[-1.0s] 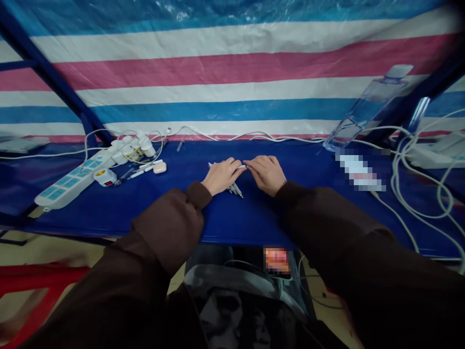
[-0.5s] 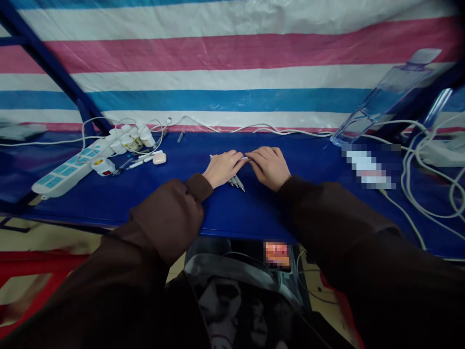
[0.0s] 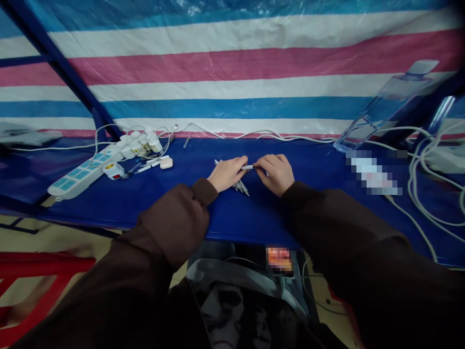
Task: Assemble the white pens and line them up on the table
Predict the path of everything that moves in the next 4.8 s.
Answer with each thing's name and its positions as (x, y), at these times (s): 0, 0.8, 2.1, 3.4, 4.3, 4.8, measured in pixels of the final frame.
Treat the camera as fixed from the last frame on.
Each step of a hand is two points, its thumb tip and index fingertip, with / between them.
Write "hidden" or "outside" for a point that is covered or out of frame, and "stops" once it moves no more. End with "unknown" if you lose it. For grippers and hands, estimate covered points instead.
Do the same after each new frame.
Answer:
white pen with grey grip: (248, 168) (243, 157) (238, 150) (248, 161) (250, 166) (248, 167)
left hand: (248, 169)/(246, 167) (243, 157)/(238, 160) (238, 154)/(240, 149) (247, 162)/(250, 157) (250, 169)/(250, 166) (252, 170)/(249, 168)
right hand: (259, 166)/(253, 167) (263, 162)/(254, 157) (271, 155)/(271, 151) (268, 164)/(262, 160) (255, 168)/(253, 165) (257, 162)/(263, 177)

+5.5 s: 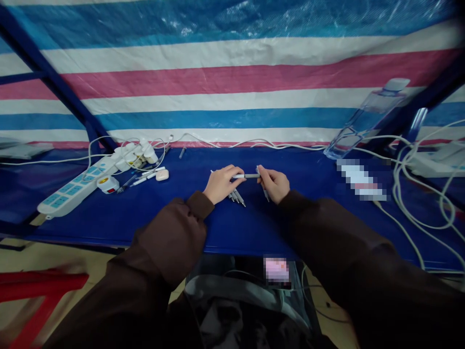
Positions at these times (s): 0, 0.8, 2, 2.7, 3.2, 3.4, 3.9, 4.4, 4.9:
white pen with grey grip: (245, 175) (243, 176) (235, 172) (236, 172) (238, 176) (243, 176) (248, 175) (253, 181) (253, 183)
left hand: (246, 178)/(244, 176) (242, 177)/(242, 175) (230, 159)/(223, 150) (231, 160)/(224, 148) (235, 162)/(230, 153) (240, 163)/(233, 152) (245, 168)/(242, 154) (248, 183)/(255, 173) (252, 183)/(254, 172)
right hand: (260, 170)/(259, 183) (255, 176)/(261, 188) (261, 171)/(259, 184) (264, 168)/(262, 180) (260, 171)/(259, 182) (255, 176)/(255, 185) (253, 182)/(255, 190) (254, 188)/(263, 194) (259, 179)/(261, 177)

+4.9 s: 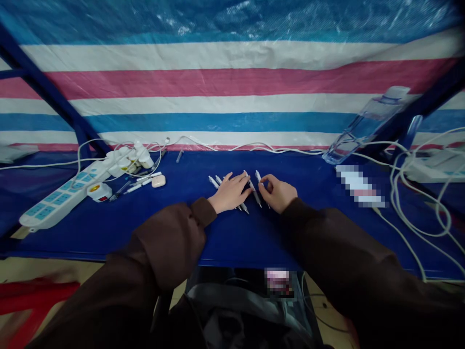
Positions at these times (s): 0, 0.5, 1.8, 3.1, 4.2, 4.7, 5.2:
white pen with grey grip: hidden hidden (240, 199) (240, 199) (242, 206) (243, 193) (243, 184)
left hand: (252, 190)/(254, 178) (258, 194)/(257, 176) (236, 184)/(236, 179) (239, 189)/(239, 188) (234, 192)/(241, 190) (233, 186)/(241, 186) (236, 184)/(239, 180)
right hand: (259, 186)/(261, 183) (260, 188)/(257, 180) (261, 185)/(259, 180) (263, 186)/(261, 181) (243, 206)/(249, 203) (246, 200)/(247, 200) (251, 188)/(246, 184)

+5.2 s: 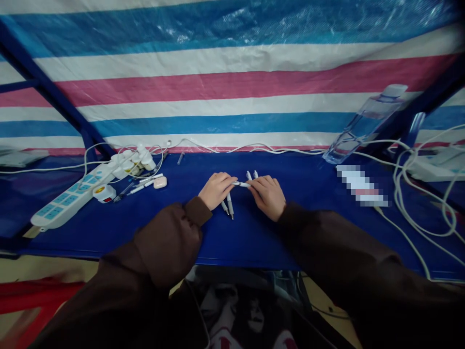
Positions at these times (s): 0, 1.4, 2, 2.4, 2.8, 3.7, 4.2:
left hand: (235, 184)/(239, 180) (236, 186)/(230, 187) (237, 187)/(226, 190) (238, 185)/(222, 195) stops

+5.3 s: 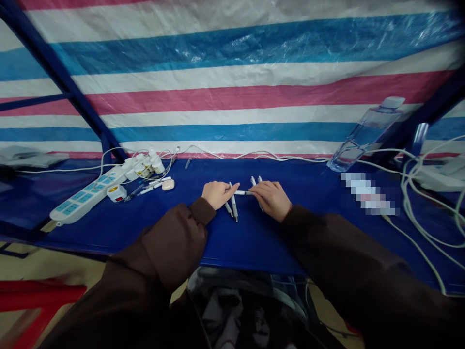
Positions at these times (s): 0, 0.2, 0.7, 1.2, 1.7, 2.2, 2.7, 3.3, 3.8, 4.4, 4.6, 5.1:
white pen with grey grip: (242, 193) (242, 195) (242, 192) (242, 192) (242, 190) (229, 173) (225, 178) (226, 179) (236, 178) (239, 182) (243, 185) (243, 185)
left hand: (239, 185)/(226, 199) (240, 186)/(226, 199) (238, 184)/(226, 199) (238, 183)/(226, 199) (238, 182)/(226, 196) (225, 170)/(224, 184) (225, 174)/(229, 177) (226, 172)/(230, 176) (234, 176)/(234, 178) (238, 183)/(237, 179) (240, 185)/(239, 181) (241, 188)/(240, 183)
right hand: (254, 194)/(248, 192) (254, 194)/(250, 195) (254, 194)/(250, 190) (255, 195)/(250, 193) (255, 193)/(248, 189) (266, 180)/(268, 175) (272, 175)/(274, 177) (268, 178)/(273, 177) (262, 183)/(266, 180) (261, 188)/(259, 183) (257, 190)/(256, 186) (257, 190)/(258, 186)

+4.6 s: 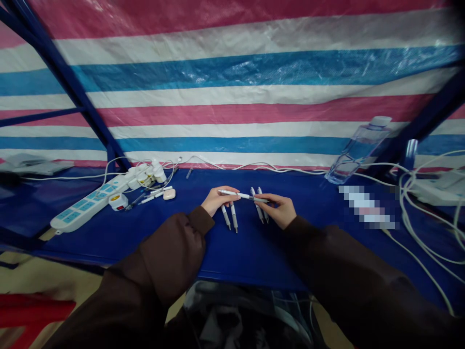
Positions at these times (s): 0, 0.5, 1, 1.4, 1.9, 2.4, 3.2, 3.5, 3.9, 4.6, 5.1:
white pen with grey grip: (243, 196) (243, 196) (242, 193) (243, 194) (242, 193) (242, 193) (241, 192) (233, 195) (232, 196) (230, 195) (229, 194)
left hand: (240, 196)/(239, 192) (241, 199)/(240, 194) (239, 196)/(238, 191) (240, 197)/(239, 192) (240, 196)/(238, 192) (240, 196)/(238, 191) (236, 188)/(237, 189) (233, 183)/(224, 171) (231, 183)/(225, 174) (229, 181)/(221, 169) (226, 179)/(219, 174)
right hand: (257, 201)/(255, 197) (256, 202)/(257, 197) (267, 194)/(266, 196) (265, 191)/(268, 205) (264, 191)/(270, 205) (264, 192)/(267, 204) (260, 197)/(263, 212) (271, 188)/(267, 202) (272, 187)/(268, 200) (270, 188)/(268, 201) (267, 192)/(266, 203)

